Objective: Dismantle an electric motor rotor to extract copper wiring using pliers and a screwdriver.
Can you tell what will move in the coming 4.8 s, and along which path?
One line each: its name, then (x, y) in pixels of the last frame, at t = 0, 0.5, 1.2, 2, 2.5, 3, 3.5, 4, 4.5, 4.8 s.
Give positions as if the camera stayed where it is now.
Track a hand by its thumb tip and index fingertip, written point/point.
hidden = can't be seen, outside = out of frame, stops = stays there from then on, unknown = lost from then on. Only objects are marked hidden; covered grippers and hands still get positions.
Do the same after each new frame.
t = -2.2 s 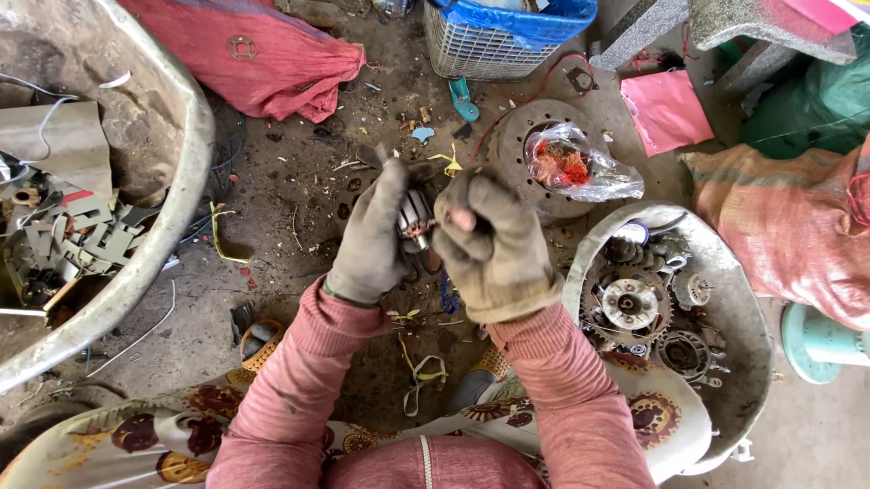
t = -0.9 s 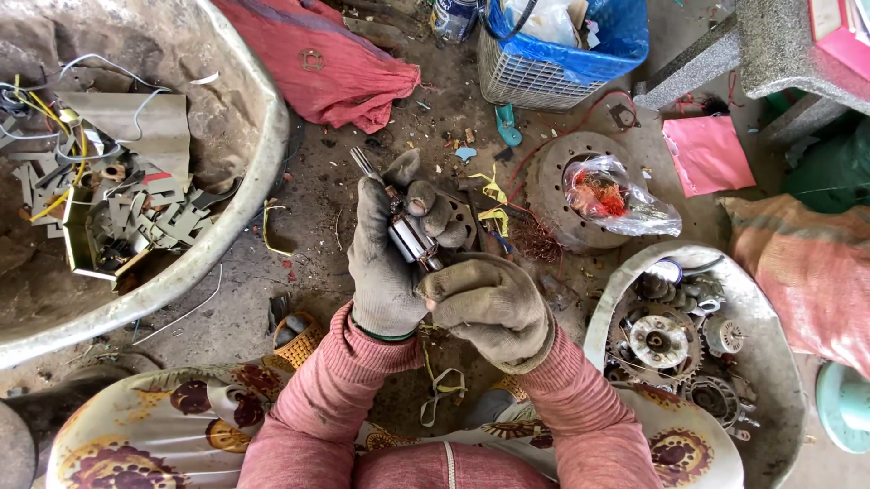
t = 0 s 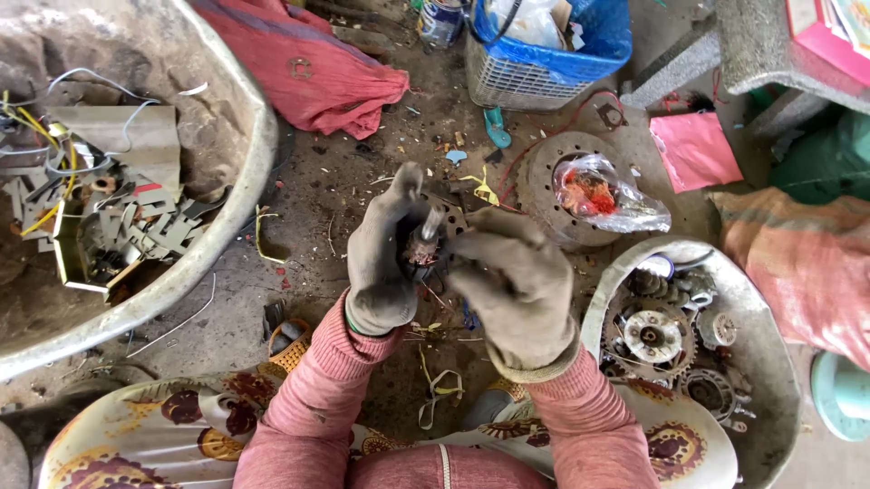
electric motor rotor with shaft: (423, 249) (436, 255) (312, 176) (359, 181) (383, 199) (317, 173) (287, 188) (332, 190) (329, 194) (333, 201)
red and black handled pliers: hidden hidden (417, 265) (417, 265) (403, 255) (465, 202) (429, 233) (422, 223) (399, 253) (401, 262)
short copper wire strand: hidden hidden hidden hidden (432, 222) (393, 205) (351, 186) (375, 191) (395, 195) (401, 192)
left hand: (359, 307)/(406, 169) (459, 271)/(427, 189) (262, 161)/(302, 126) (316, 157)/(354, 129) (354, 198)/(366, 139) (257, 157)/(306, 119) (244, 183)/(239, 121) (306, 170)/(313, 127) (268, 147)/(323, 123) (267, 150)/(343, 141)
right hand: (460, 262)/(467, 248) (447, 267)/(452, 257) (513, 207)/(502, 184) (463, 266)/(452, 237) (403, 275)/(419, 232) (453, 230)/(428, 202) (422, 244)/(421, 215) (453, 233)/(456, 174) (395, 256)/(410, 226) (390, 274)/(396, 248)

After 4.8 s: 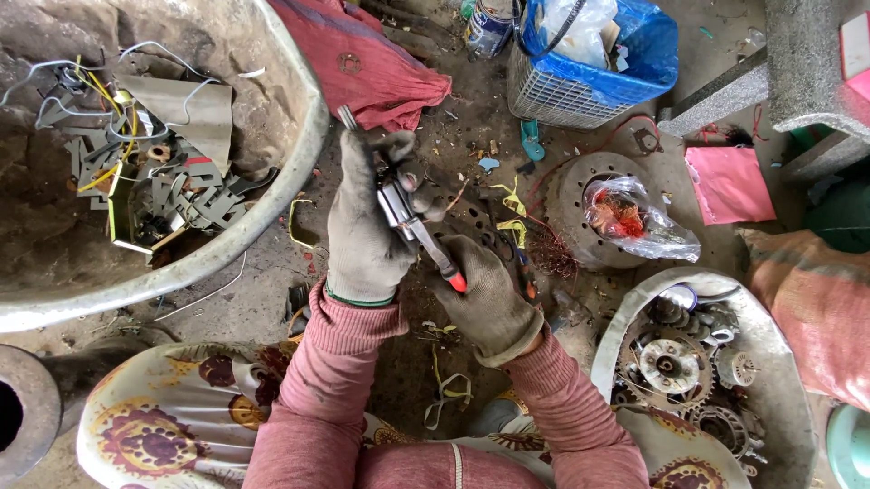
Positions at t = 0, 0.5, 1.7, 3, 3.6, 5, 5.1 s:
electric motor rotor with shaft: (390, 198) (403, 207) (417, 203) (425, 203) (418, 208) (444, 228) (444, 227)
red and black handled pliers: (443, 264) (450, 269) (581, 289) (666, 215) (527, 263) (524, 241) (522, 243)
short copper wire strand: (455, 197) (474, 214) hidden hidden hidden hidden hidden
left hand: (339, 145)/(405, 143) (355, 150)/(424, 155) (420, 171)/(429, 166) (391, 191)/(430, 156) (451, 260)/(433, 144) (467, 246)/(460, 179) (467, 245)/(459, 175)
right hand: (428, 274)/(436, 250) (430, 291)/(428, 263) (556, 295)/(558, 291) (635, 261)/(664, 188) (512, 259)/(523, 217) (548, 268)/(559, 200) (555, 264)/(555, 201)

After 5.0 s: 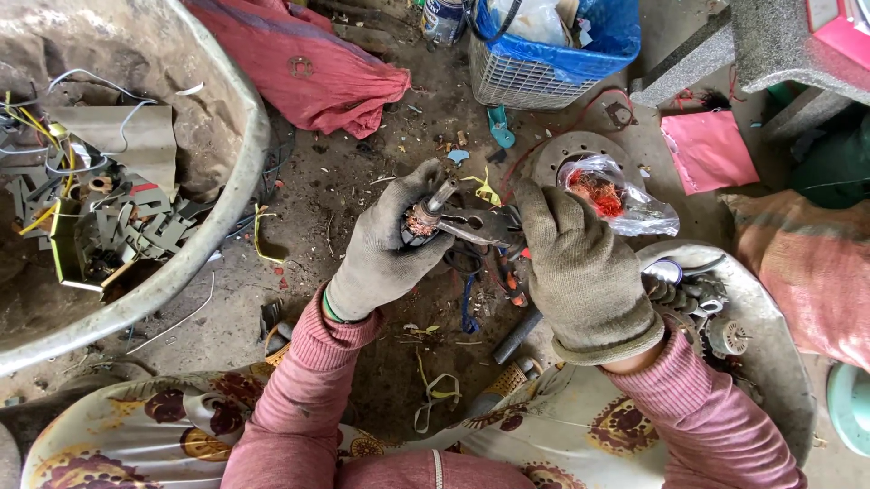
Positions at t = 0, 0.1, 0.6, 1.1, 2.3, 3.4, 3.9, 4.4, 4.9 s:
electric motor rotor with shaft: (421, 221) (422, 221) (425, 212) (456, 222) (459, 206) (416, 218) (432, 226) (440, 234) (437, 232)
red and black handled pliers: (498, 228) (498, 230) (509, 251) (542, 251) (545, 238) (517, 245) (508, 281) (501, 291) (510, 286)
left hand: (447, 238)/(433, 172) (447, 237)/(431, 168) (425, 220)/(429, 177) (456, 258)/(461, 179) (454, 228)/(453, 180) (380, 197)/(429, 172) (409, 222)/(431, 189) (427, 237)/(440, 191) (417, 232)/(435, 195)
right hand: (529, 252)/(530, 184) (536, 249)/(528, 185) (512, 267)/(519, 234) (513, 270)/(516, 249) (510, 269)/(521, 230) (487, 273)/(490, 253) (497, 323)/(483, 277) (505, 348)/(486, 329) (493, 332)/(489, 311)

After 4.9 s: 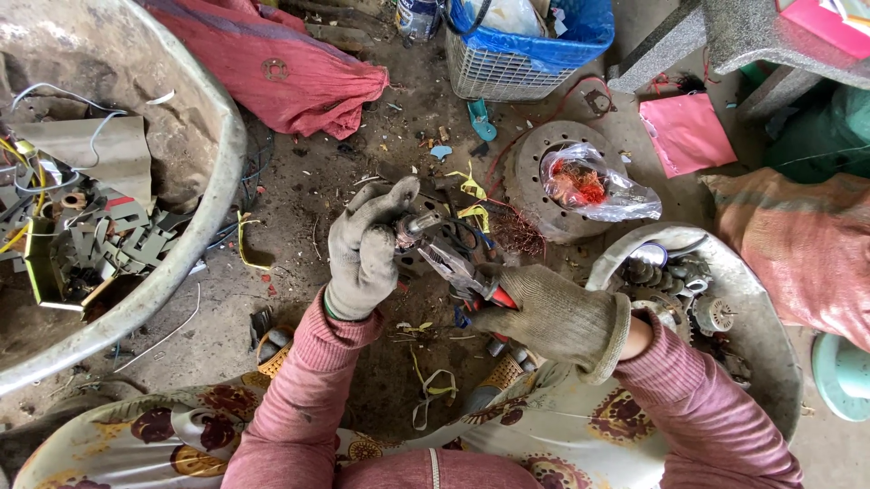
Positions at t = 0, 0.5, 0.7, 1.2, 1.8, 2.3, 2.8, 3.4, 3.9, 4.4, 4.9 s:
electric motor rotor with shaft: (409, 231) (409, 258) (404, 255) (396, 211) (378, 195) (357, 184) (372, 212) (384, 224) (385, 239) (397, 242) (404, 240)
red and black handled pliers: (478, 285) (459, 321) (457, 315) (451, 286) (465, 272) (409, 247) (400, 285) (400, 285) (400, 285) hidden hidden
large black-handled scissors: (451, 234) (451, 234) (451, 234) (451, 234) (451, 234) (451, 234) (446, 218) (557, 180) (527, 353) (509, 341) (506, 332)
left hand: (387, 233)/(404, 193) (390, 250)/(433, 223) (376, 241)/(421, 217) (424, 224)/(420, 182) (413, 205)/(386, 168) (378, 193)/(372, 154) (411, 239)/(385, 175) (432, 254)/(397, 179) (429, 270)/(409, 187) (432, 278)/(434, 205) (425, 255)/(413, 206)
right hand: (475, 327)/(471, 306) (473, 373)/(451, 364) (468, 357)/(444, 349) (449, 323)/(454, 268) (462, 296)/(451, 259) (409, 258)/(415, 250) (460, 253)/(447, 211) (539, 200)/(542, 177) (591, 398)/(510, 354) (557, 374)/(506, 341) (526, 372)/(497, 340)

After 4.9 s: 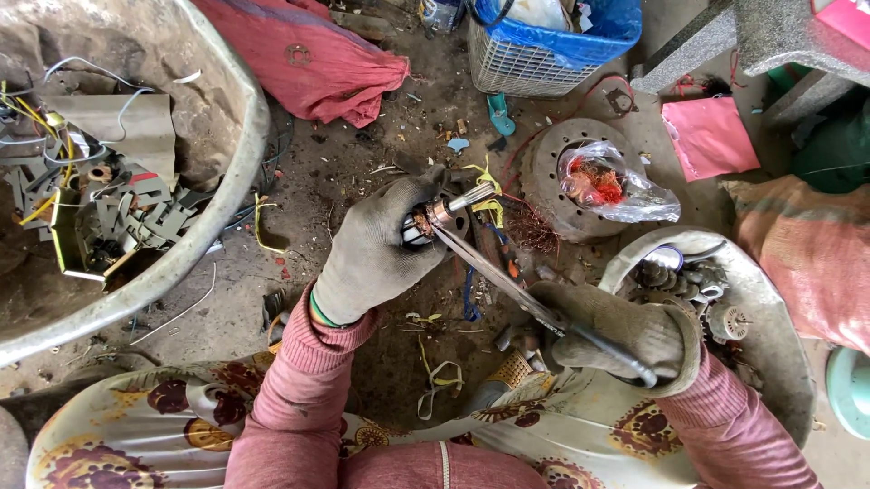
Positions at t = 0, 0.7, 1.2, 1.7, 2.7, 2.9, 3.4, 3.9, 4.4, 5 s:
electric motor rotor with shaft: (428, 221) (423, 217) (431, 221) (424, 213) (424, 213) (425, 219) (437, 217) (438, 220) (451, 235) (449, 212)
large black-handled scissors: (536, 307) (531, 315) (518, 298) (517, 305) (516, 310) (519, 312) (521, 310) (520, 304) (503, 305) (512, 300)
left hand: (447, 238)/(438, 189) (448, 224)/(436, 167) (453, 247)/(455, 191) (447, 230)/(439, 170) (449, 220)/(432, 167) (451, 242)/(451, 185) (443, 230)/(439, 173) (455, 239)/(462, 192) (463, 262)/(477, 224) (456, 228)/(443, 188)
right hand: (541, 359)/(511, 328) (532, 349)/(518, 323) (513, 342)/(526, 286) (526, 353)/(514, 281) (522, 335)/(522, 293) (556, 364)/(517, 330) (522, 346)/(517, 303) (529, 313)/(522, 315) (521, 304)/(520, 285) (522, 328)/(528, 295)

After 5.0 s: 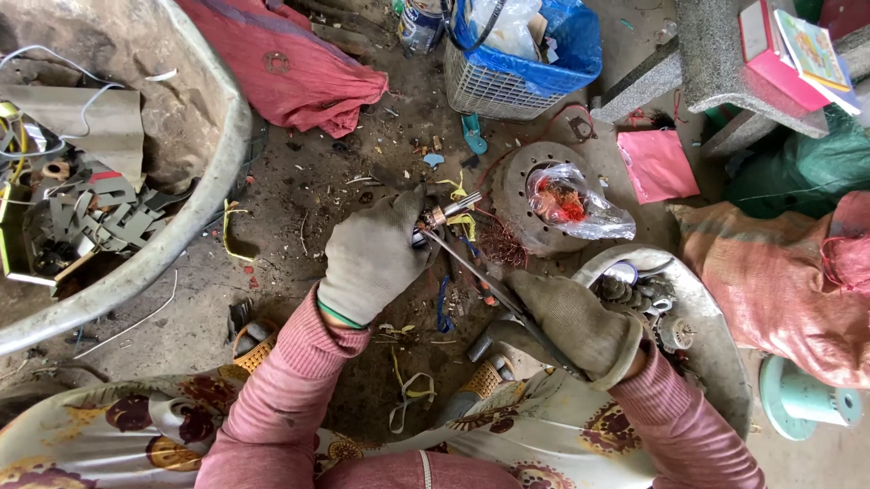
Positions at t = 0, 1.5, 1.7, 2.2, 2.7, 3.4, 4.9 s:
electric motor rotor with shaft: (430, 221) (415, 211) (422, 216) (426, 219) (424, 218) (425, 216) (399, 211)
large black-handled scissors: (504, 300) (525, 305) (521, 301) (523, 299) (520, 301) (521, 299) (510, 301)
left hand: (436, 237)/(424, 198) (435, 223)/(426, 172) (440, 229)/(436, 179) (438, 232)/(432, 194) (438, 233)/(430, 185) (444, 232)/(431, 185) (436, 230)/(424, 171)
right hand: (498, 333)/(503, 301) (504, 343)/(484, 287) (505, 340)/(489, 283) (504, 331)/(496, 286) (504, 335)/(490, 270) (500, 326)/(493, 288) (500, 340)/(484, 275)

